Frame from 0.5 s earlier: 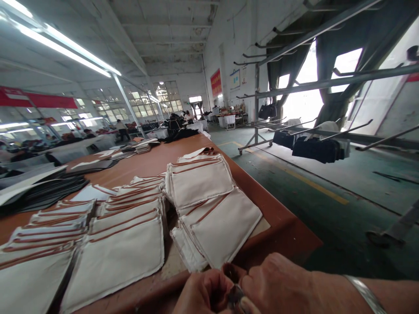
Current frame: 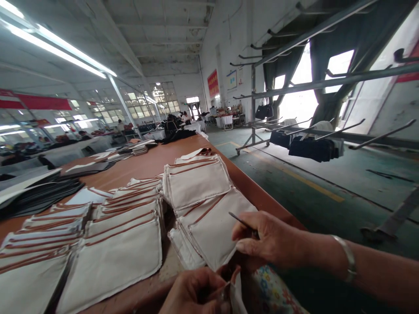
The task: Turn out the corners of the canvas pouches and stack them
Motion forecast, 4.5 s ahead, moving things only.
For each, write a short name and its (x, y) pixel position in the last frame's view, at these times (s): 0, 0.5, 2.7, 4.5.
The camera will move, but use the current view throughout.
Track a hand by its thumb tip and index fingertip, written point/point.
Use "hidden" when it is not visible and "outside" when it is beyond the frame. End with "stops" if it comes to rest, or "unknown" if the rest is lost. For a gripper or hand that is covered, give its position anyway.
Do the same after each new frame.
red-handled awl: (249, 228) (238, 259) (234, 259) (212, 151)
canvas pouch with brown trim: (230, 298) (224, 300) (240, 301) (185, 140)
right hand: (244, 249)/(242, 246) (230, 290)/(224, 283) (229, 304)/(234, 292) (202, 134)/(201, 139)

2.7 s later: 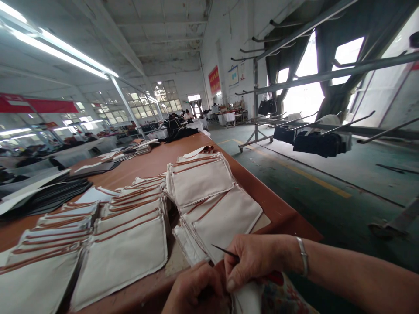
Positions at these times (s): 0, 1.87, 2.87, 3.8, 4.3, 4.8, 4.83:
red-handled awl: (236, 256) (213, 149) (241, 176) (212, 242) (205, 275) (215, 268) (216, 264)
canvas pouch with brown trim: (244, 297) (186, 139) (195, 151) stops
canvas pouch with brown trim: (201, 181) (201, 181) (198, 175) (193, 267) (186, 306) (201, 304) (201, 303)
right hand: (231, 300)/(236, 289) (202, 132)/(202, 137) (235, 163)/(235, 162) (194, 282)/(187, 259) (203, 312)/(206, 296) (204, 301)/(212, 296) (205, 299)/(211, 295)

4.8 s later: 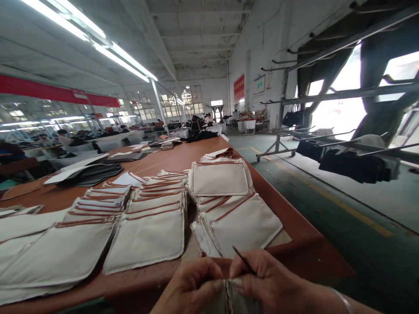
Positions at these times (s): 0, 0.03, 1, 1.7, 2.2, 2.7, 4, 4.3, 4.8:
red-handled awl: (246, 263) (246, 260) (247, 259) (250, 262) (252, 263) (269, 244) (257, 278) (259, 276) (264, 267)
canvas pouch with brown trim: (227, 294) (227, 293) (234, 284) (238, 289) (230, 282) (250, 294) (237, 294) (242, 295) (252, 299)
left hand: (227, 284)/(218, 294) (227, 283)/(218, 292) (242, 286)/(227, 293) (245, 285)/(231, 304) unknown
right hand: (236, 289)/(242, 288) (237, 288)/(242, 287) (245, 286)/(241, 283) (246, 299)/(252, 305) (248, 303)/(252, 296) (261, 267)/(260, 267) outside/(250, 303) outside/(252, 309) (260, 306)/(254, 292)

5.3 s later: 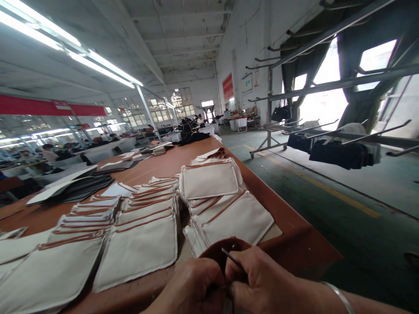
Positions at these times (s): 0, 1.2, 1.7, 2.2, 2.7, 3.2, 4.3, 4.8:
red-handled awl: (237, 263) (229, 246) (238, 186) (241, 166) (244, 167) (248, 167) (266, 209) (257, 229)
canvas pouch with brown trim: (226, 283) (223, 288) (188, 232) (206, 141) (206, 149) (206, 157) stops
canvas pouch with brown trim: (209, 181) (209, 181) (209, 181) (209, 181) (204, 179) (211, 212) (223, 249) (218, 276)
stack of canvas pouches: (210, 183) (210, 183) (210, 183) (210, 183) (206, 175) (209, 197) (223, 217) (226, 232)
right hand: (238, 292)/(239, 290) (218, 279)/(221, 273) (184, 207)/(184, 202) (231, 153)/(231, 157) (212, 152)/(213, 153) (238, 177)/(232, 173) (259, 213)/(255, 212) (237, 220)/(240, 219)

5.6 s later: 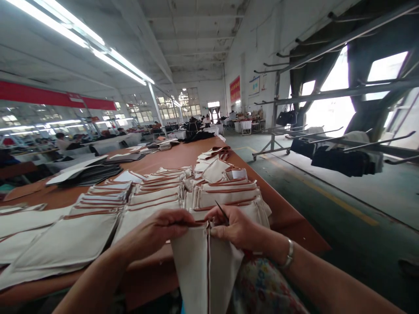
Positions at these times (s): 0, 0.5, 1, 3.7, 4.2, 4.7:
red-handled awl: (225, 215) (230, 239) (234, 235) (259, 203) (244, 195) hidden
canvas pouch with brown trim: (206, 266) (208, 268) (214, 261) (250, 246) (234, 250) (195, 288)
left hand: (191, 229)/(197, 231) (215, 271)/(207, 275) (217, 262)/(213, 269) unknown
right hand: (210, 234)/(209, 224) (218, 280)/(217, 257) (224, 268)/(221, 249) (250, 216)/(253, 225) (242, 211)/(239, 218) (202, 285)/(193, 233)

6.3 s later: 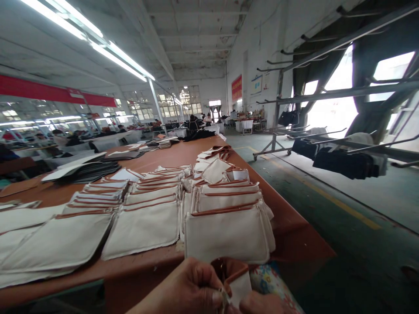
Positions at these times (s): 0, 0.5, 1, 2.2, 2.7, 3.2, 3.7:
red-handled awl: hidden (266, 252) (277, 248) (251, 244) (252, 243) (250, 250) (251, 248)
canvas pouch with brown trim: (234, 286) (233, 281) (242, 276) (239, 283) (240, 285) (232, 283) (233, 282)
left hand: (229, 308)/(227, 310) (220, 275)/(217, 282) (229, 273)/(225, 282) (220, 277)/(223, 280) (225, 271)/(228, 282) (216, 273)/(221, 279) (231, 276)/(221, 280)

